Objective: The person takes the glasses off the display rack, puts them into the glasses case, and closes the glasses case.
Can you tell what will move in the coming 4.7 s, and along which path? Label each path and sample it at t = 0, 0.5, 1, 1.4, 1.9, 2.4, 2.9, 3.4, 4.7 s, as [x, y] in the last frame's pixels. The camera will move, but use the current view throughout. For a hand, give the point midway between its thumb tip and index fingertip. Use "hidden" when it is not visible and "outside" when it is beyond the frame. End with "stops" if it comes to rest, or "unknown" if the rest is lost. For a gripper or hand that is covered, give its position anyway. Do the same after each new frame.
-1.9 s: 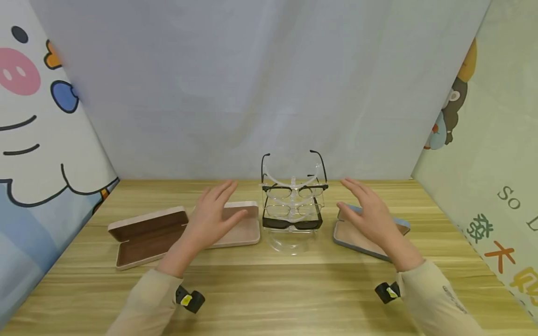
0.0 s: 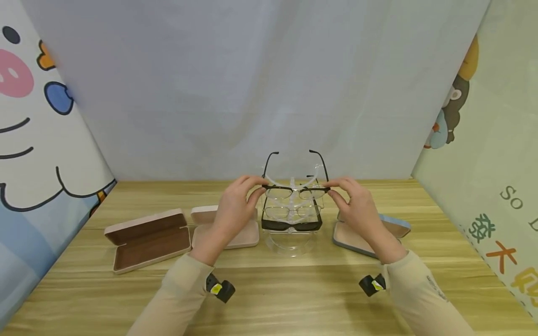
black half-rim eyeglasses: [297, 191] [310, 192] [332, 201] [347, 210] [358, 219] [369, 224] [375, 230] [376, 236] [373, 238]
left hand: [265, 185] [275, 183] [295, 191] [311, 200] [322, 207] [334, 212] [340, 220] [343, 222] [339, 225]
right hand: [320, 188] [336, 189] [358, 198] [372, 206] [380, 217] [388, 222] [392, 227] [394, 230] [388, 235]

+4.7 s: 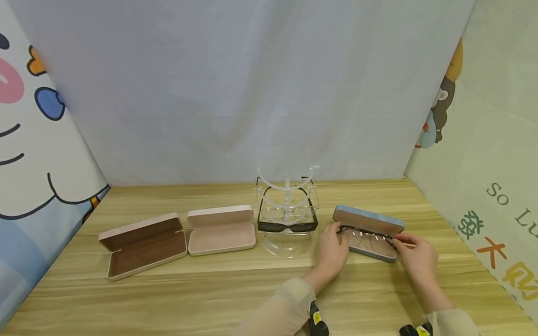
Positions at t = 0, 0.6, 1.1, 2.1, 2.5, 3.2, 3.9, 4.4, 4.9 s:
left hand: [335, 225] [333, 226] [333, 218] [334, 215] [333, 213] [333, 216] [332, 219] [330, 224] [328, 235]
right hand: [382, 233] [382, 236] [388, 222] [386, 223] [386, 227] [383, 227] [385, 230] [383, 236] [374, 228]

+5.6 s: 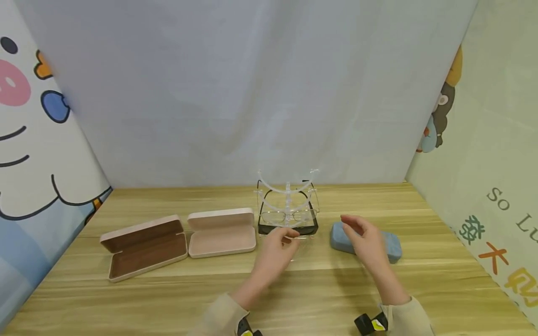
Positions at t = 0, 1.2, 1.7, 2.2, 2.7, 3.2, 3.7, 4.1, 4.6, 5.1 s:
left hand: [294, 232] [259, 212] [258, 212] [257, 208] [255, 205] [255, 205] [253, 205] [251, 207] stops
right hand: [334, 218] [307, 209] [307, 208] [308, 207] [311, 205] [316, 205] [318, 205] [318, 207] [317, 209] [323, 210]

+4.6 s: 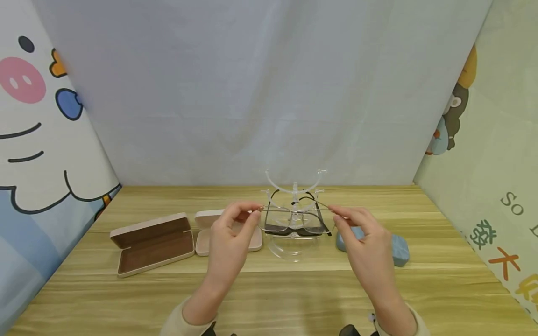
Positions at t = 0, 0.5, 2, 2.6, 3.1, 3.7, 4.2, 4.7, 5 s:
thin metal-frame eyeglasses: [295, 216] [297, 217] [245, 223] [235, 225] [231, 228] [228, 234] [229, 237] [227, 241] [227, 242]
left hand: [259, 207] [259, 209] [214, 217] [206, 220] [208, 227] [214, 233] [217, 237] [213, 237] [204, 225]
right hand: [325, 210] [331, 210] [276, 213] [262, 219] [252, 226] [247, 234] stops

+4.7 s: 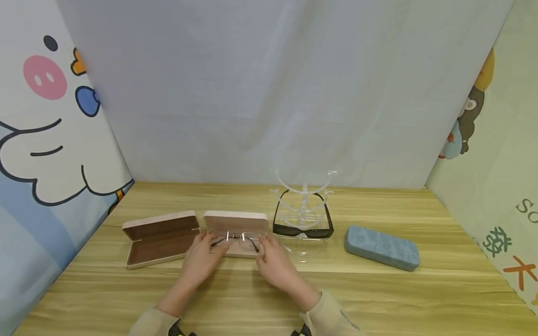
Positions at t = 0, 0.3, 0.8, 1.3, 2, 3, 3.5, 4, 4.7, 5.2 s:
thin metal-frame eyeglasses: [236, 239] [237, 240] [235, 245] [235, 250] [234, 256] [234, 256] [234, 256] hidden hidden hidden
white glasses case with pink lining: [236, 234] [236, 235] [235, 240] [235, 247] [233, 250] [234, 253] [234, 253] [235, 242] stops
left hand: [222, 235] [213, 222] [211, 224] [209, 233] [207, 238] [206, 242] [206, 246] [212, 247] [230, 232] [258, 226]
right hand: [257, 241] [256, 237] [253, 241] [259, 237] [258, 233] [259, 235] [259, 241] [257, 243] [301, 232] [323, 223]

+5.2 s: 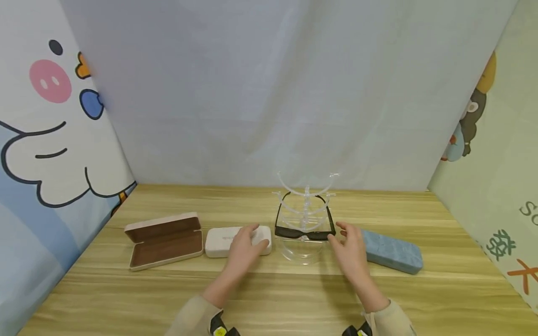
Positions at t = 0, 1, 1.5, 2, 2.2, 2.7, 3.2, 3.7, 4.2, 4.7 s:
black sunglasses: [305, 234] [305, 233] [302, 229] [304, 222] [304, 222] [301, 222] [299, 224] [302, 225] [293, 226] [270, 234]
left hand: [260, 228] [272, 223] [268, 217] [267, 214] [266, 214] [261, 215] [259, 217] [264, 222] [258, 218] [239, 226]
right hand: [325, 225] [326, 225] [325, 220] [330, 217] [331, 218] [328, 220] [326, 221] [327, 219] [316, 224] [295, 231]

